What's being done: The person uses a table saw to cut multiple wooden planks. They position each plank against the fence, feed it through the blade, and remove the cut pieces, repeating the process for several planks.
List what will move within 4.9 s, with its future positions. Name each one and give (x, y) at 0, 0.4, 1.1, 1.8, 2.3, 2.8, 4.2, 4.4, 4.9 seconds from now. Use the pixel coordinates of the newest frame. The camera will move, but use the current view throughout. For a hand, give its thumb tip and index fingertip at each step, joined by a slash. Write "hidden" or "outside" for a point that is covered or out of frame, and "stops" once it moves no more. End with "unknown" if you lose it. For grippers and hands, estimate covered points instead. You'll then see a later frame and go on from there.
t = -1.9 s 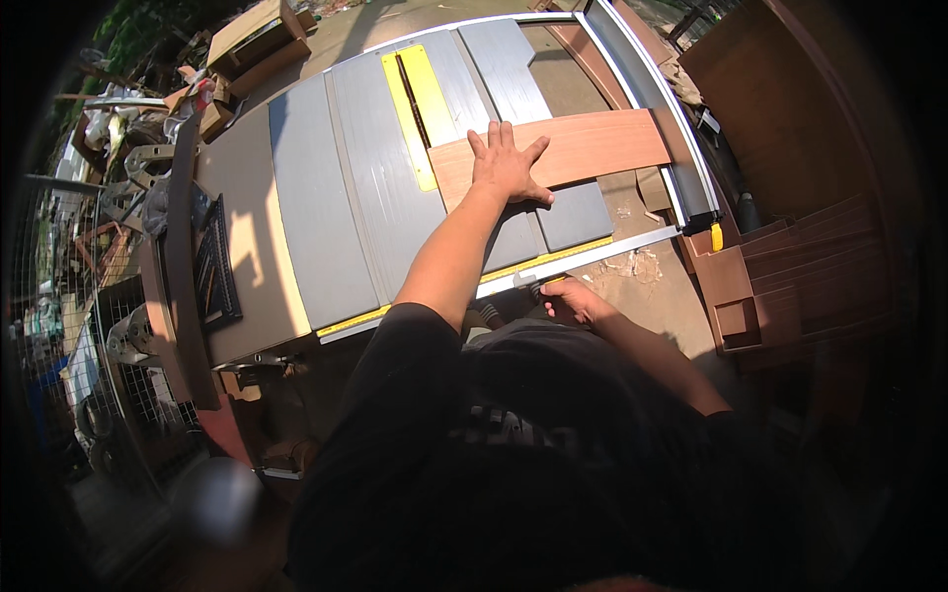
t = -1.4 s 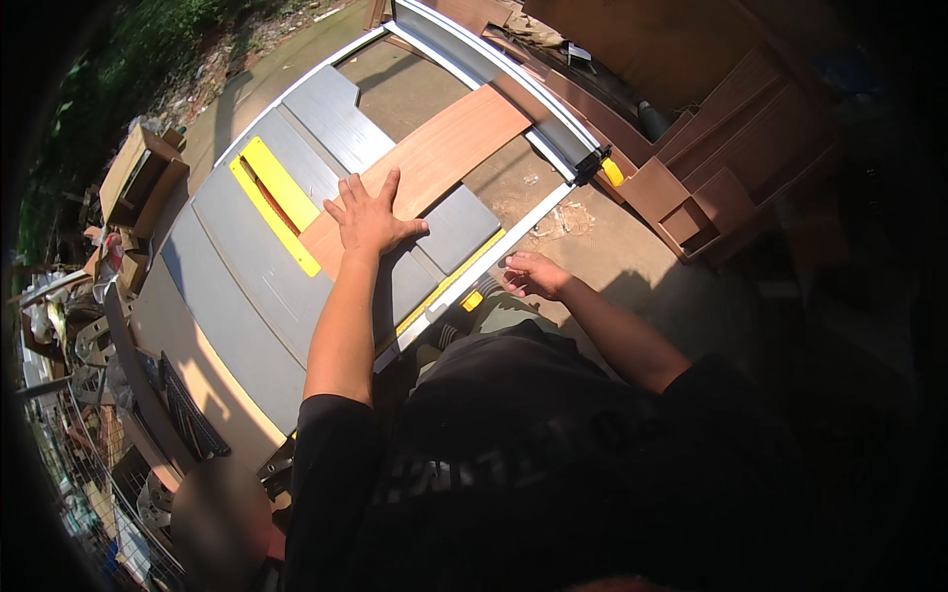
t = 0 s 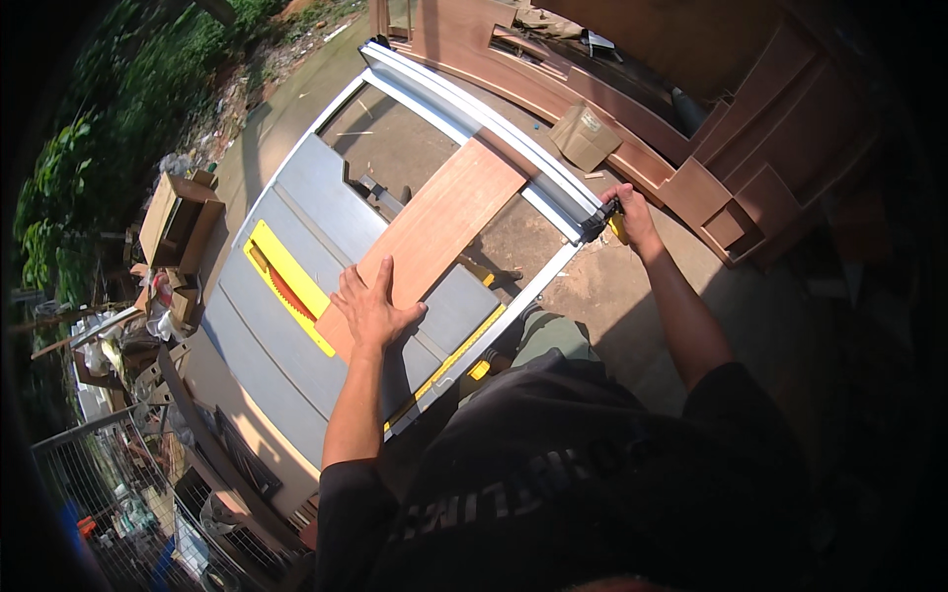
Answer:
reddish wooden plank: (430, 237) (424, 236) (414, 245) (409, 251) (411, 248) stops
aluminium saw fence with yellow lever: (493, 130) (493, 128) (484, 120) (481, 115) (487, 121) (484, 132) (475, 125) (467, 133) (475, 133)
left hand: (419, 311)/(387, 258) (419, 307)/(388, 255) (428, 299)/(394, 248) (437, 285)/(392, 236) (433, 290)/(391, 239) (429, 295)/(387, 244) (428, 297)/(401, 243) (429, 296)/(403, 241) (433, 288)/(403, 238)
right hand: (625, 183)/(602, 204) (627, 185)/(605, 203) (636, 172)/(615, 184) (644, 154)/(625, 157) (634, 168)/(616, 172) (582, 156)/(575, 156) (550, 168)/(558, 151) (552, 166)/(560, 148) (654, 176)/(618, 177)

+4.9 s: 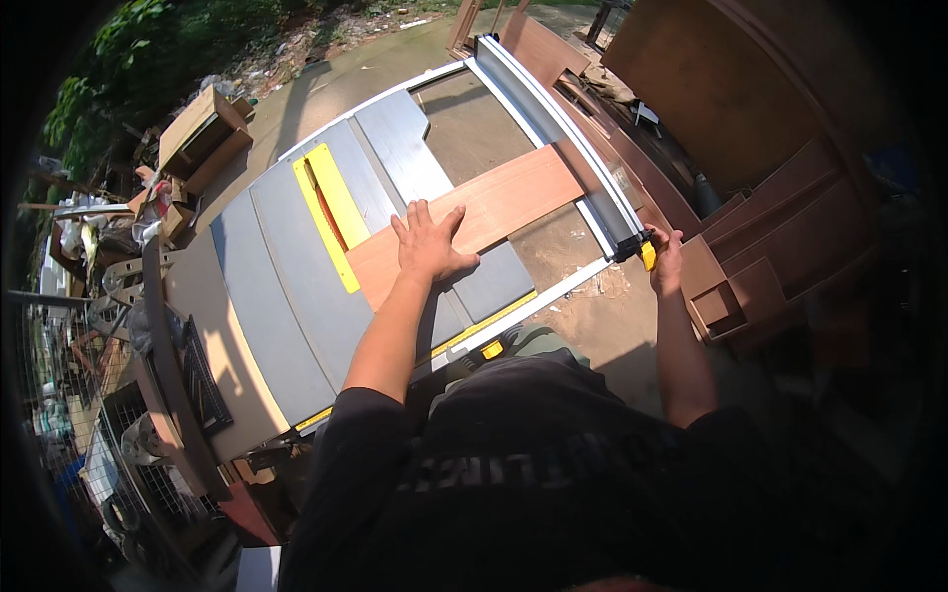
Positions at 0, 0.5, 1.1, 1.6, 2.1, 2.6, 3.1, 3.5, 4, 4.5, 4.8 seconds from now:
aluminium saw fence with yellow lever: (569, 136) (553, 132) (554, 133) (558, 131) (561, 130) (554, 131) stops
left hand: (470, 261)/(457, 208) (478, 259)/(463, 205) (481, 256)/(465, 203) (482, 254)/(465, 202) (482, 254)/(465, 202) (479, 257)/(461, 204) (476, 255)/(462, 202) (469, 243)/(452, 203) (451, 225)/(447, 223) (461, 370)/(459, 376) (426, 391)/(430, 392)
right hand: (677, 226)/(645, 221) (677, 218)/(654, 225) (676, 208)/(651, 213) (678, 205)/(654, 210) (680, 204)/(655, 209) (674, 211)/(655, 218) (689, 223)/(666, 230) (662, 247)/(656, 237) (455, 214)/(436, 198) (472, 265)/(431, 208) (469, 246)/(425, 193)

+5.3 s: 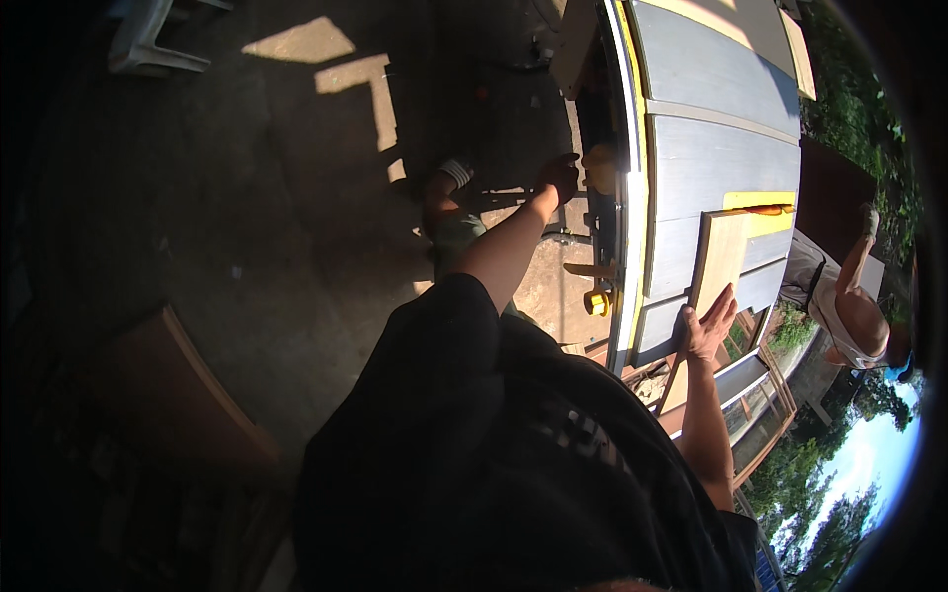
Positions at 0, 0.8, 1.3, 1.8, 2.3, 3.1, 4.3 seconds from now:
reddish wooden plank: (711, 300) (701, 306) (692, 311) (691, 316) (687, 326) (686, 315) (691, 312)
left hand: (564, 154)/(575, 157) (597, 115)/(591, 104) (590, 99)/(584, 88) (592, 88)/(585, 77) (637, 269)/(649, 256) (662, 302)/(709, 300) (665, 307)/(712, 303)
right hand: (681, 310)/(731, 288) (669, 318)/(717, 298) (659, 308)/(707, 287) (661, 309)/(706, 285) (665, 300)/(711, 282) (654, 334)/(701, 320) (656, 335)/(702, 321)

